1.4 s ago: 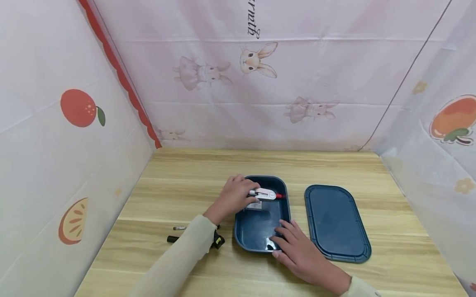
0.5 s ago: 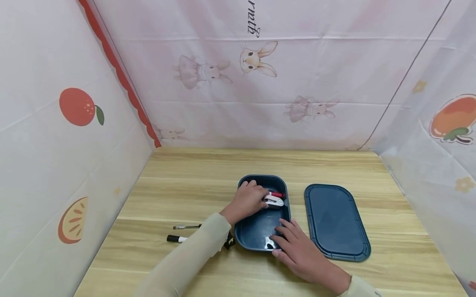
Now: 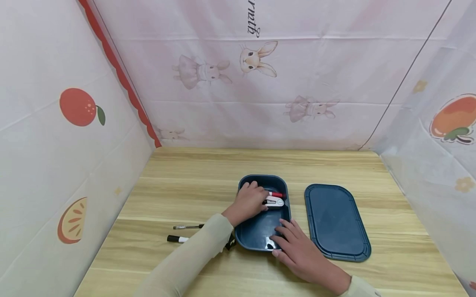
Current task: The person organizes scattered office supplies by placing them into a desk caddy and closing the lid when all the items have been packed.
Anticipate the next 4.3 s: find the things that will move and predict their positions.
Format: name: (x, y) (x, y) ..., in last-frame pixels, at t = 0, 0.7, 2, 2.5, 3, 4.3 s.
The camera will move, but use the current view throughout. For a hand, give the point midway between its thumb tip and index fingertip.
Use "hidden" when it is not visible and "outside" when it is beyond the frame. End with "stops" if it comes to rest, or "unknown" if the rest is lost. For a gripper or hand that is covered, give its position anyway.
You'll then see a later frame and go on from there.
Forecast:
left hand: (265, 202) (266, 201) (270, 193) (248, 190) (221, 188) (189, 206)

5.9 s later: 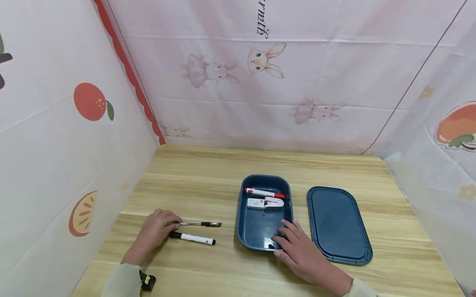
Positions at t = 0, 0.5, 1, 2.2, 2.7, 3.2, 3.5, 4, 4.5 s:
clear gel pen with black cap: (199, 224) (199, 220) (204, 212) (245, 199) (261, 204) (263, 208) stops
left hand: (178, 224) (177, 223) (184, 215) (222, 201) (238, 204) (244, 205) stops

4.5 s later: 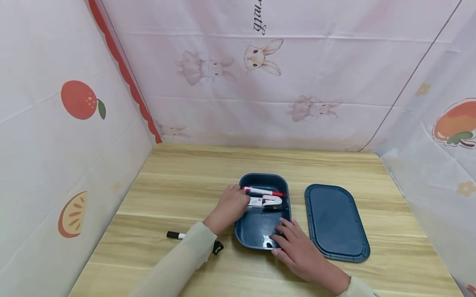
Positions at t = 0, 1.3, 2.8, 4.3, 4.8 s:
white marker with black cap: (178, 236) (178, 236) (178, 236) (191, 239) (196, 226)

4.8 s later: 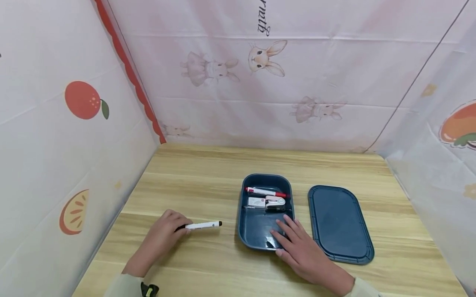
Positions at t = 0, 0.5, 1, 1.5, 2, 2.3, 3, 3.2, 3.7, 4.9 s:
white marker with black cap: (199, 225) (209, 215) (220, 210) (236, 207) (249, 207) (257, 209) (266, 212) (267, 214) (268, 214) (267, 227)
left hand: (188, 227) (199, 217) (210, 211) (225, 209) (238, 208) (245, 209) (257, 210) stops

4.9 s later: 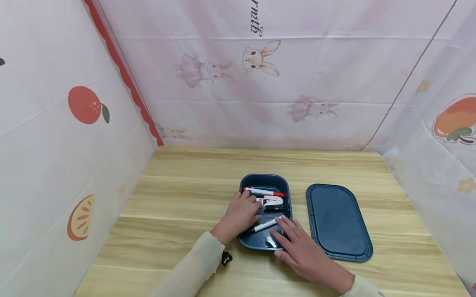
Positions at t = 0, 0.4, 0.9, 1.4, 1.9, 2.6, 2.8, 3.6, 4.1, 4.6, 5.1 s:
dark blue plastic lid: (339, 223) (339, 223) (339, 223) (339, 223) (339, 223) (336, 224) (337, 224) (339, 224) (339, 224) (336, 222) (328, 217)
left hand: (258, 212) (267, 211) (291, 207) (323, 218) (321, 226) (324, 232) (326, 232) (323, 232) (325, 233) (328, 234) (316, 230)
right hand: (269, 240) (273, 238) (294, 216) (336, 183) (345, 186) (337, 190) (338, 190) (345, 191) (347, 192) (346, 193) (338, 184)

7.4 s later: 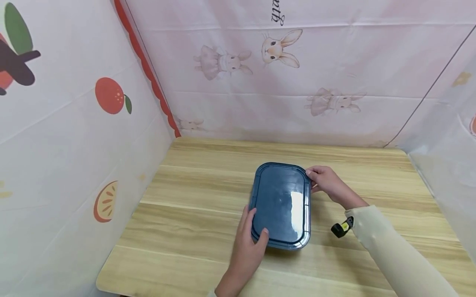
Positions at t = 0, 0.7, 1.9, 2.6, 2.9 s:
dark blue plastic lid: (280, 205) (278, 202) (275, 194) (280, 182) (275, 186)
left hand: (258, 216) (306, 243) (292, 226) (260, 206) (246, 201)
right hand: (302, 173) (302, 173) (303, 165) (305, 156) (309, 163)

